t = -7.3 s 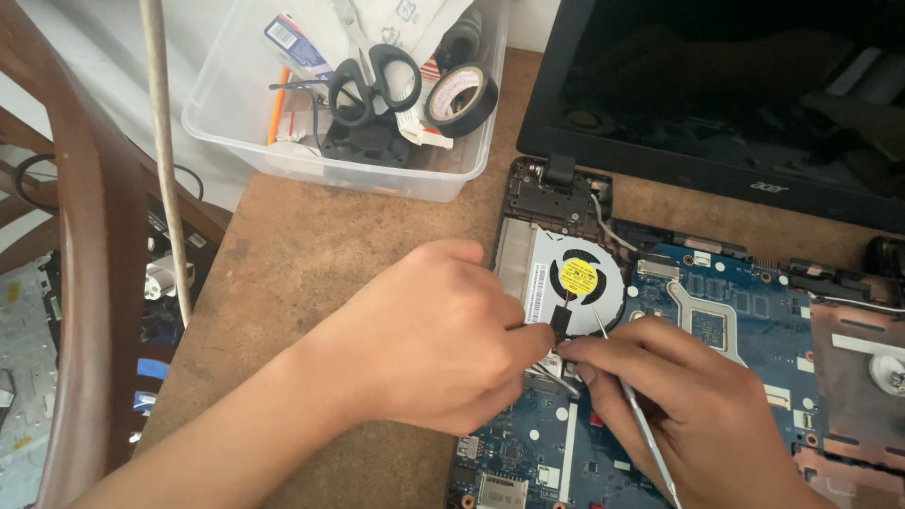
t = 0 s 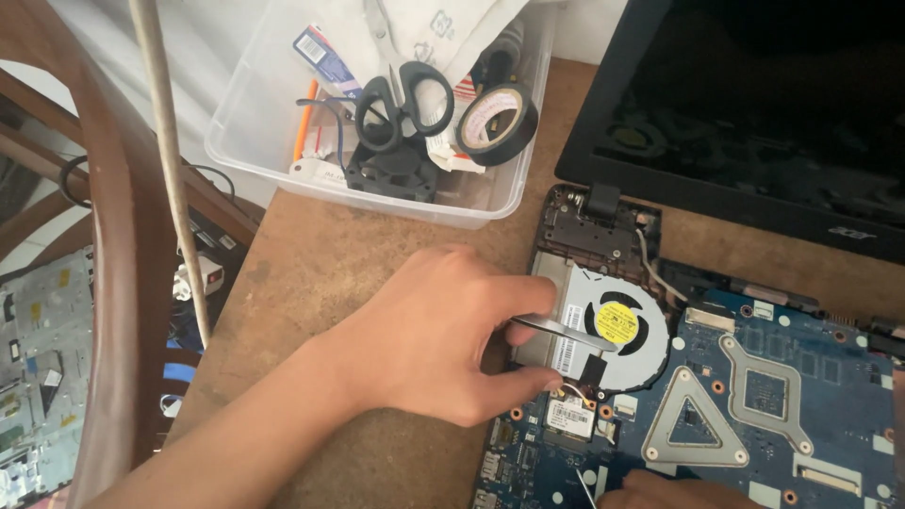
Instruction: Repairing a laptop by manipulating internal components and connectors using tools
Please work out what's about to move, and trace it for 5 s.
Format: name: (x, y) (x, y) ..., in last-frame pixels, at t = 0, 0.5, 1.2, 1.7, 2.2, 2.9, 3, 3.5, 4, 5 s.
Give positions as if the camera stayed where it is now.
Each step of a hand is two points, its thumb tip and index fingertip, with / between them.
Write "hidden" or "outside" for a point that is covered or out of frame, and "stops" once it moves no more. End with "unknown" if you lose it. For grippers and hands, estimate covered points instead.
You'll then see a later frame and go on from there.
metal tweezers: (563, 331) (566, 331) (566, 335) (611, 297) (581, 353) (587, 366) (589, 371) (593, 378) (595, 393) (599, 390)
thin metal spudger: hidden hidden (595, 487) outside outside (708, 504) (706, 502) (701, 498) stops
left hand: (545, 381)/(505, 345) (547, 377)/(506, 347) (561, 363)/(509, 350) (591, 354)/(628, 376) (603, 411)/(621, 389) (601, 411)/(576, 417) (601, 415)/(580, 422) (606, 419)/(593, 424) (611, 435)/(618, 438) (617, 425)/(621, 431)

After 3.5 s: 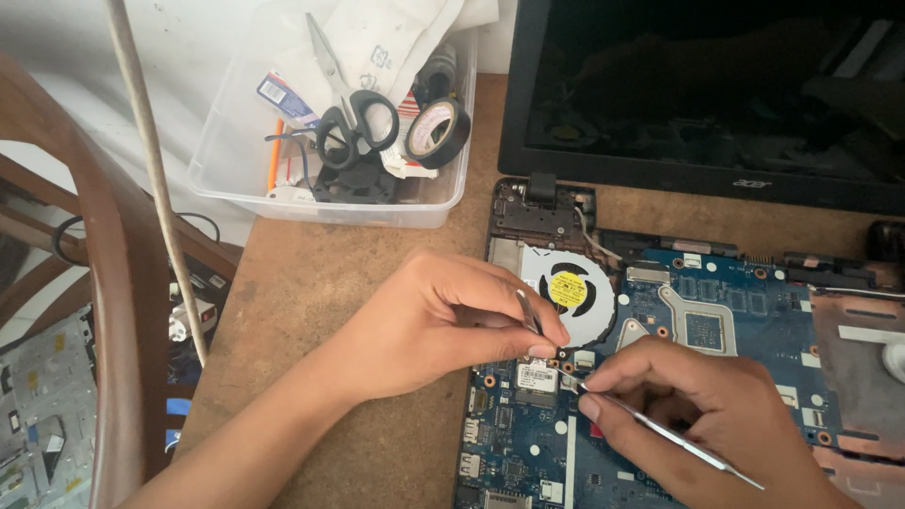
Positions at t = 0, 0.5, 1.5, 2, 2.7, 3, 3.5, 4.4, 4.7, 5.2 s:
left hand: (545, 350)/(537, 359) (549, 362)/(556, 363) (553, 353)/(559, 359) (557, 352)/(561, 359) (550, 357)/(552, 355) (550, 349)/(544, 361) (552, 345)/(545, 353) (554, 343)/(519, 364) (555, 354)/(541, 361) (556, 355)/(550, 359)

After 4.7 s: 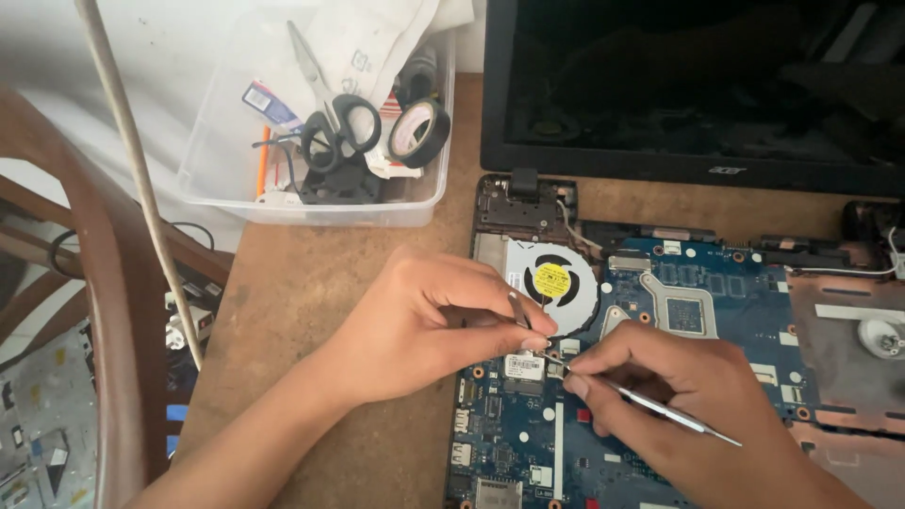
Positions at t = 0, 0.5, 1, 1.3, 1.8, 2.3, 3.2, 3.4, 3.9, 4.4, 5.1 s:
metal tweezers: (522, 317) (522, 316) (520, 315) (518, 314) (527, 325) (532, 317) (475, 268) (478, 280) (491, 301) (493, 300) (471, 275)
thin metal spudger: (641, 400) (639, 396) (641, 395) (643, 390) (642, 392) (643, 391) (653, 387) (651, 386) (631, 386) (644, 366) (632, 364)
left hand: (536, 341)/(524, 348) (538, 341)/(532, 346) (537, 340)/(521, 351) (538, 340)/(518, 350) (543, 349)/(530, 353) (546, 336)/(549, 330) (496, 293)/(474, 309) (502, 308)/(494, 313) (514, 337)/(522, 317) (512, 332)/(523, 317) (490, 299)/(468, 313)
right hand: (578, 388)/(567, 384) (573, 385)/(575, 385) (575, 385)/(574, 385) (576, 382)/(575, 380) (578, 382)/(574, 380) (578, 385)/(573, 377) (585, 375)/(590, 377) (585, 377)/(590, 377) (579, 378)/(564, 361) (590, 367)/(584, 362) (590, 367)/(566, 348)

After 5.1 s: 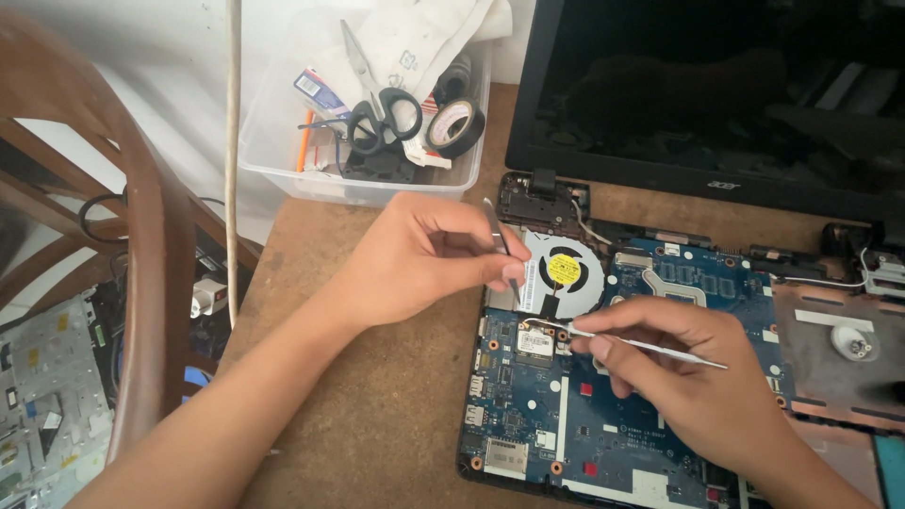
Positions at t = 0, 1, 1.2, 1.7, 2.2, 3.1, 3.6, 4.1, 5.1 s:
metal tweezers: (502, 249) (509, 280) (509, 279) (509, 278) (514, 280) (519, 284) (518, 281) (518, 281) (522, 288)
thin metal spudger: (633, 344) (626, 346) (627, 342) (631, 346) (633, 350) (625, 373) stops
left hand: (517, 271)/(496, 282) (524, 310)/(536, 296) (524, 310)/(536, 296) (523, 310)/(538, 295) (527, 309)/(542, 298) (535, 309)/(542, 303) (535, 311)/(539, 300) (535, 310)/(538, 303) (540, 312)/(535, 314)
right hand: (595, 345)/(574, 329) (595, 343)/(572, 329) (592, 338)/(575, 330) (599, 343)/(579, 331) (600, 346)/(581, 336) (578, 366)/(562, 341) stops

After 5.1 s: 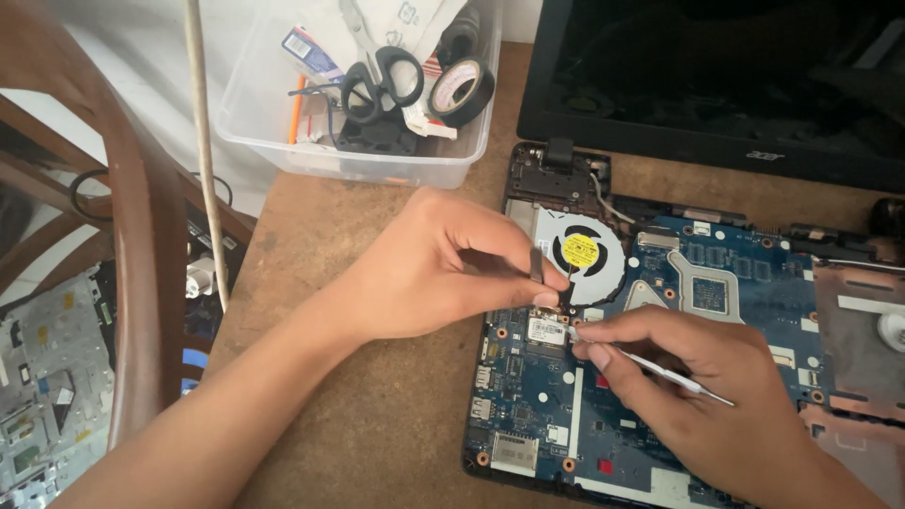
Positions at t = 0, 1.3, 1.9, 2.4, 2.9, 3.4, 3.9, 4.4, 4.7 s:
metal tweezers: (537, 274) (521, 259) (439, 268) (460, 285) (487, 276) (499, 293) (506, 300) stops
thin metal spudger: (651, 366) (649, 364) (660, 375) (674, 368) (656, 347) (593, 324) (591, 307) (584, 324) (583, 315)
left hand: (558, 302)/(552, 303) (552, 286)/(561, 275) (496, 291)/(474, 285) (471, 307)/(506, 265) (475, 284)/(471, 273) (485, 295)/(492, 289) (491, 304)/(506, 285) stops
right hand: (597, 358)/(579, 330) (598, 355)/(575, 330) (614, 365)/(589, 336) (664, 378)/(619, 337) (679, 389)/(634, 327) (648, 363)/(600, 312) (646, 350)/(606, 294) (640, 356)/(599, 312) (638, 351)/(597, 302)

